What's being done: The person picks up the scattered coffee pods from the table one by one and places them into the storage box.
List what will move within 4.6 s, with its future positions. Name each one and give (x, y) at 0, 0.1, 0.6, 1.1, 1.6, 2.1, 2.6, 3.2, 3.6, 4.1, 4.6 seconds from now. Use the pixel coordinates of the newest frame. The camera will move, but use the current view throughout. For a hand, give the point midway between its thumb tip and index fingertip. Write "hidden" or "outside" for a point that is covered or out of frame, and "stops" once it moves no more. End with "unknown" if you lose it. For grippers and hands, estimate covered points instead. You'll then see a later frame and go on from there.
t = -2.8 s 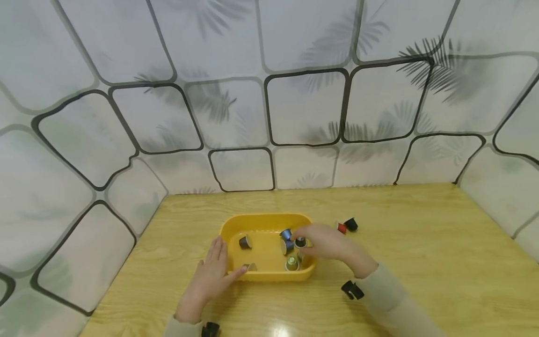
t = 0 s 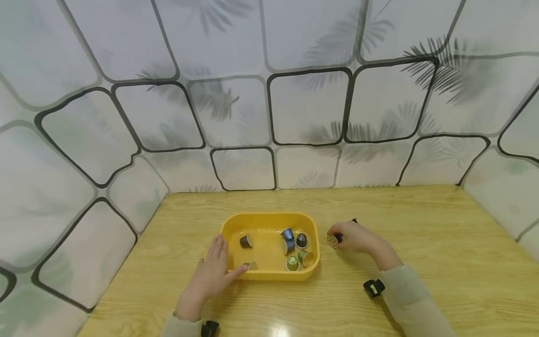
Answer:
purple coffee pod with striped foil lid: (335, 241) (335, 241) (335, 242) (339, 245) (339, 245) (337, 243) (331, 228) (301, 230) (277, 243) (271, 257) (269, 262)
right hand: (331, 240) (332, 241) (332, 242) (333, 246) (334, 247) (331, 243) (326, 228) (294, 231) (272, 243) (265, 256) (266, 262)

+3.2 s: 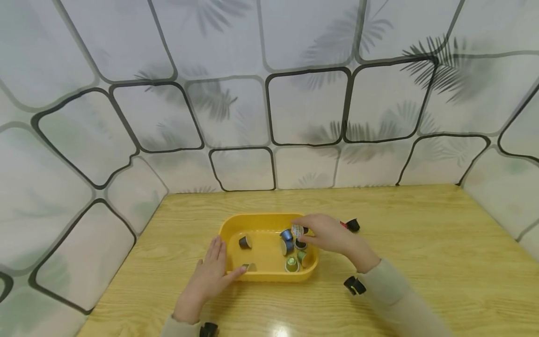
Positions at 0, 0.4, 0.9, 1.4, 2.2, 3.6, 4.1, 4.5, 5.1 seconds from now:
purple coffee pod with striped foil lid: (300, 230) (276, 244) (270, 258) (268, 263) (268, 263) (275, 264) stops
right hand: (294, 231) (271, 244) (264, 257) (265, 263) (263, 263) (294, 233) (328, 228) (335, 225) (335, 227)

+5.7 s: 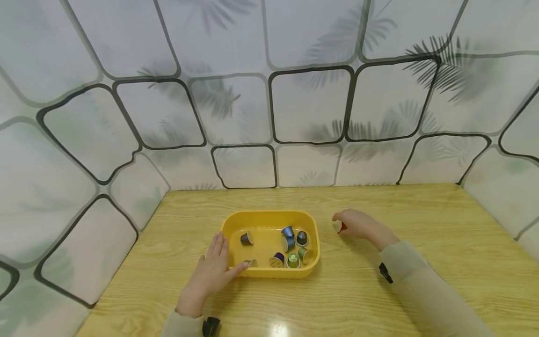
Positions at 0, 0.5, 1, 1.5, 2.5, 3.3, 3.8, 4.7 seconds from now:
red coffee pod: (339, 226) (339, 230) (335, 226) (326, 220) (282, 232) (269, 243) (269, 246) (269, 248)
right hand: (336, 227) (338, 232) (332, 225) (320, 221) (276, 231) (266, 244) (268, 248) (269, 249)

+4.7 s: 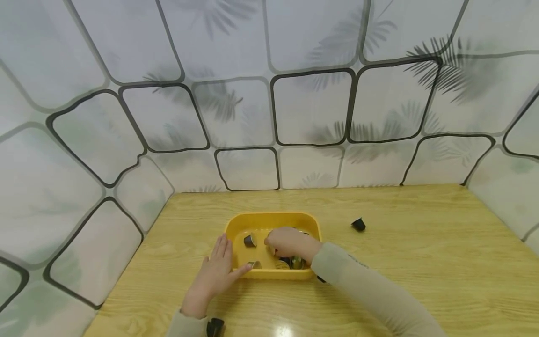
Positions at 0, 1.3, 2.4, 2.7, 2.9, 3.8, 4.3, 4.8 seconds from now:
red coffee pod: (272, 249) (278, 232) (278, 232) (278, 232) (278, 232) (278, 232) hidden hidden
black coffee pod: (359, 225) (359, 225) (358, 227) (359, 226) (357, 222) (286, 230) (269, 245) hidden
right hand: (272, 250) (350, 217) (357, 228) (357, 227) (354, 224) (283, 234) (268, 248) unknown

